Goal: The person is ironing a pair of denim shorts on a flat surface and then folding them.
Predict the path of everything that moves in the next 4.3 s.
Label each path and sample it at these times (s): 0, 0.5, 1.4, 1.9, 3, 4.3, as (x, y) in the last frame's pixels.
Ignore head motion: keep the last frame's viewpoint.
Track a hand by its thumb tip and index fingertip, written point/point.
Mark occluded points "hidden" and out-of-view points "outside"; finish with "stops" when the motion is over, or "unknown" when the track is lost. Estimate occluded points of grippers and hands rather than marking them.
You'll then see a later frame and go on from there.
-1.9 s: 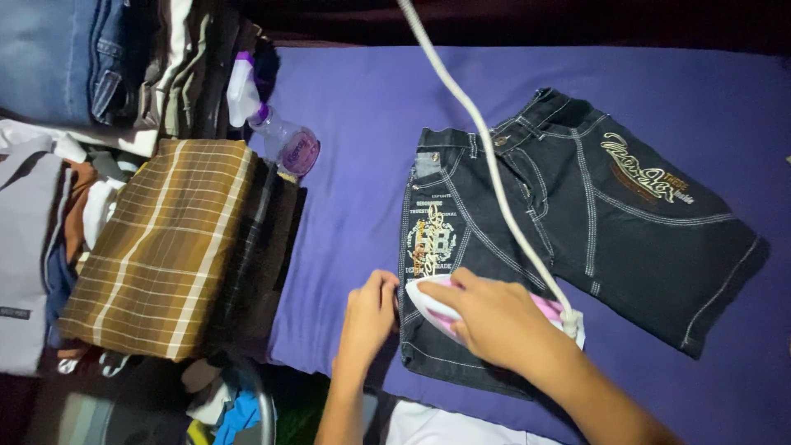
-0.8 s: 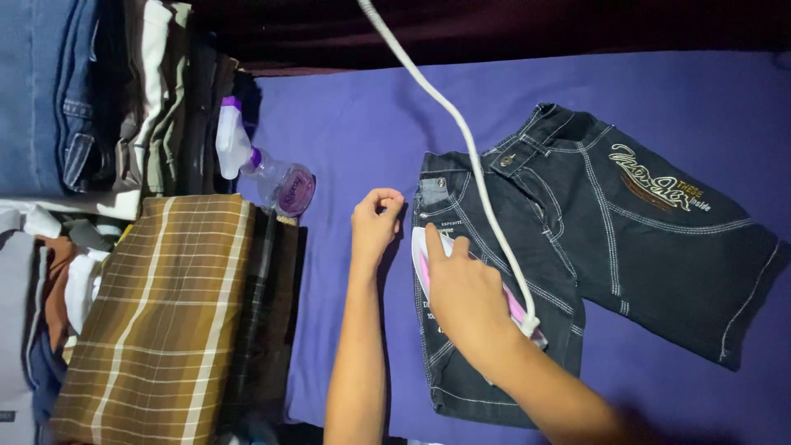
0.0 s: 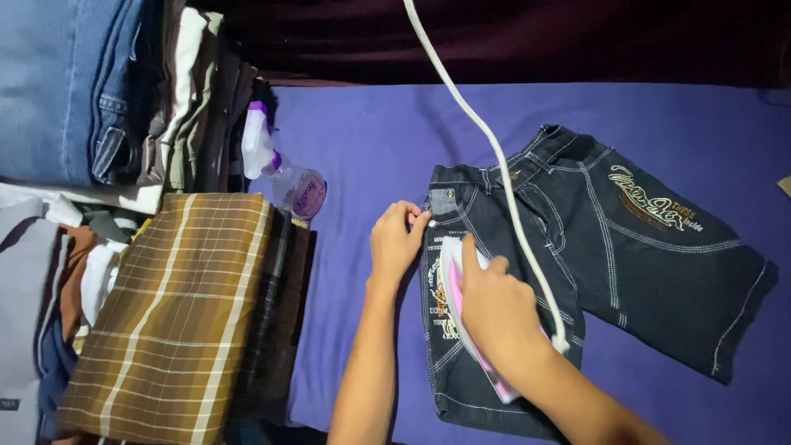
pink and white iron: (488, 315) (492, 293) (498, 287) (496, 308) (534, 359) (524, 365)
left hand: (426, 211)/(417, 216) (430, 213)/(432, 210) (419, 209)/(419, 205) (422, 212)/(422, 207) (419, 208)/(420, 205) (439, 206)/(437, 198)
right hand: (477, 283)/(475, 235) (468, 255)/(484, 212) (469, 257)/(478, 214) (461, 281)/(466, 238) (493, 375)/(464, 318) (503, 351)/(493, 296)

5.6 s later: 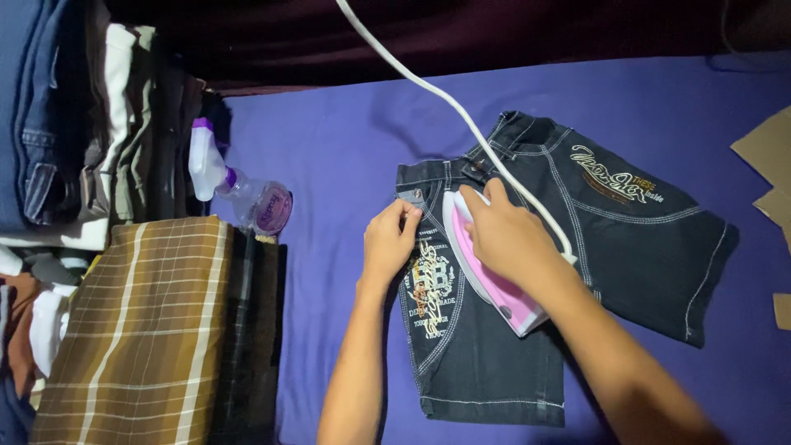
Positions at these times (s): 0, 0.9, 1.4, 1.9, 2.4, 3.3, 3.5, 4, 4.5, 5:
pink and white iron: (497, 260) (495, 263) (486, 256) (495, 266) (499, 306) (487, 285) (486, 292) (483, 269) (491, 260) (501, 289)
right hand: (466, 226)/(467, 189) (463, 238)/(454, 195) (454, 225)/(450, 189) (484, 224)/(487, 187) (492, 267)/(493, 225) (469, 247)/(464, 208) (459, 266)/(448, 226) (466, 225)/(463, 191) (480, 216)/(484, 181) (480, 246)/(491, 220)

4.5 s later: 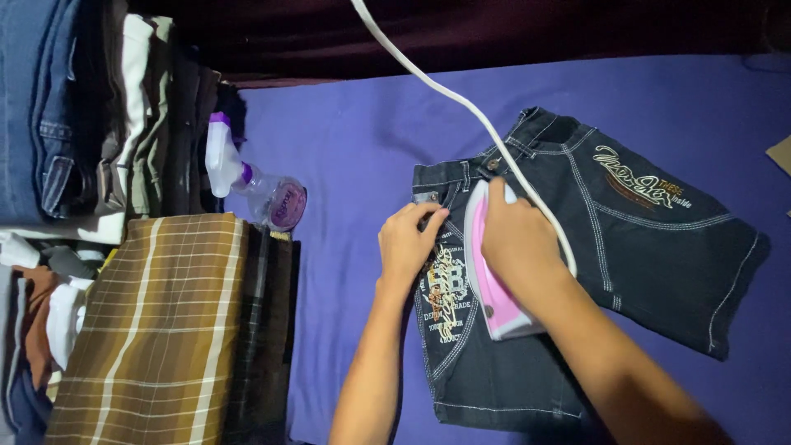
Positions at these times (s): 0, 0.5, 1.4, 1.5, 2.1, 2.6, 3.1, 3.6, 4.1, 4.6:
pink and white iron: (507, 262) (516, 293) (503, 259) (506, 267) (516, 377) (524, 382) (518, 380) (487, 295) (511, 358) (499, 300)
left hand: (448, 212)/(440, 209) (441, 208)/(437, 208) (444, 212)/(439, 212) (443, 210)/(439, 210) (438, 209)/(436, 207) (438, 211)/(438, 212) (439, 210)/(435, 202) (387, 202)/(385, 204) (410, 210)/(400, 219) (407, 209)/(400, 218)
right hand: (497, 217)/(503, 180) (496, 248)/(508, 221) (481, 216)/(497, 180) (483, 224)/(497, 198) (481, 386)/(452, 330) (484, 387)/(458, 332) (477, 391)/(451, 334) (456, 266)/(448, 224) (475, 333)/(464, 280) (465, 267)/(460, 221)

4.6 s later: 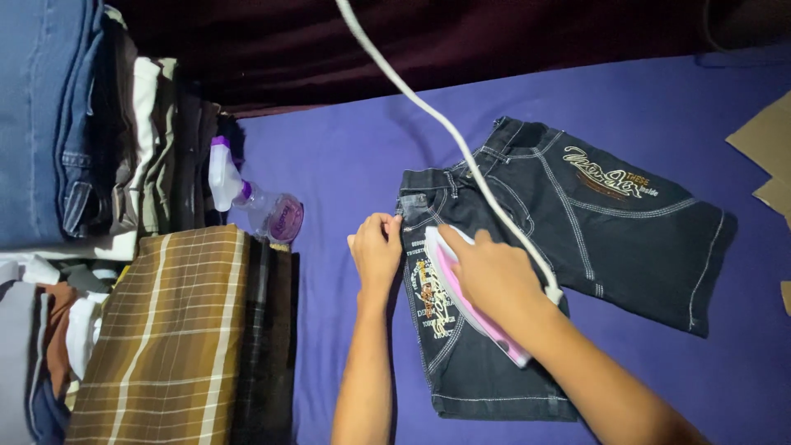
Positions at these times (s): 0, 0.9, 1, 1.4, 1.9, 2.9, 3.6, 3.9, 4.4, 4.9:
pink and white iron: (486, 293) (486, 291) (480, 283) (464, 260) (482, 304) (483, 292) (492, 298) (491, 299) (492, 302) (500, 307)
left hand: (396, 217)/(391, 226) (395, 218)/(391, 226) (395, 218)/(390, 225) (396, 219)/(391, 226) (396, 219)/(391, 226) (356, 278)/(355, 283) (420, 357)/(409, 368) (421, 359)/(406, 354) (428, 366)/(416, 333) (425, 369)/(408, 338)
right hand: (452, 265)/(444, 222) (448, 273)/(437, 231) (445, 264)/(437, 223) (425, 232)/(422, 202) (448, 292)/(430, 244) (441, 290)/(418, 253) (450, 295)/(422, 256) (453, 296)/(426, 256) (454, 298)/(425, 259) (462, 319)/(425, 278)

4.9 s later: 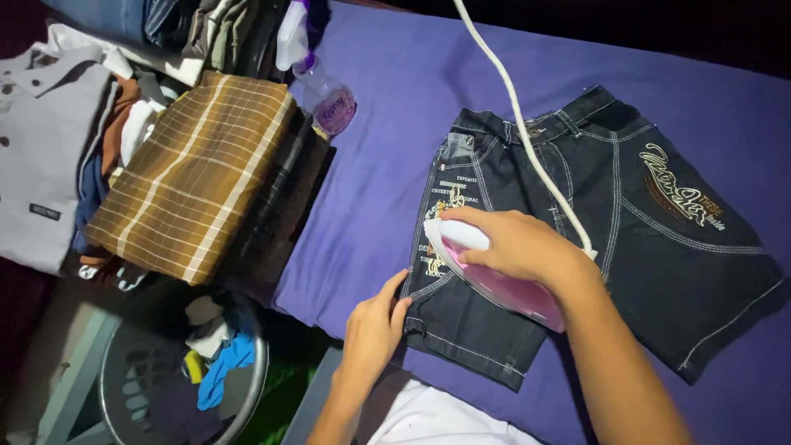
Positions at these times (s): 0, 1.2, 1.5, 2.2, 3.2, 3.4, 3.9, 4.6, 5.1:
pink and white iron: (501, 267) (485, 235) (490, 224) (482, 238) (480, 256) (477, 254) (475, 286) (513, 237) (510, 236)
left hand: (408, 300)/(405, 267) (407, 339)/(412, 320) (406, 336)/(409, 324) (412, 337)/(412, 331) (411, 336)/(409, 333) (410, 336)/(409, 335) (431, 370)/(436, 358) (519, 382)/(522, 360) (494, 366)/(499, 349)
right hand: (460, 262)/(442, 214) (449, 220)/(441, 178) (462, 227)/(432, 197) (444, 250)/(419, 224) (452, 287)/(411, 256) (445, 278)/(411, 249) (444, 315)/(410, 282) (476, 230)/(456, 189) (476, 232)/(454, 194)

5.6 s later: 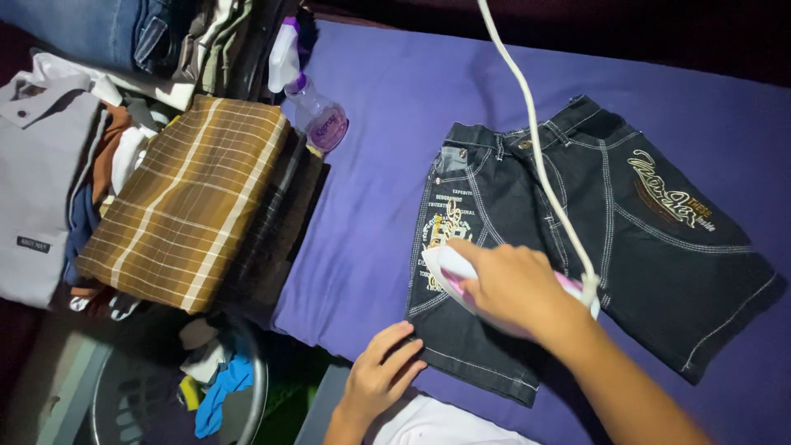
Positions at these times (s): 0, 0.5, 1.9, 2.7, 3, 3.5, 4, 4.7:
pink and white iron: (504, 287) (551, 377) (520, 351) (484, 319) (502, 376) (498, 333) (509, 352) (500, 335)
dark denim shorts: (575, 247) (571, 243) (557, 249) (543, 246) (546, 248) (545, 244) stops
left hand: (422, 363)/(416, 343) (405, 354)/(409, 341) (430, 224)/(408, 218) (411, 213)/(398, 221) (411, 211)/(398, 223) (410, 208)/(398, 220) stops
right hand: (463, 284)/(449, 243) (510, 390)/(495, 331) (495, 317)/(522, 318) (456, 285)/(481, 281) (466, 379)/(477, 336) (473, 305)/(500, 274) (466, 353)/(467, 301) (477, 320)/(480, 268)

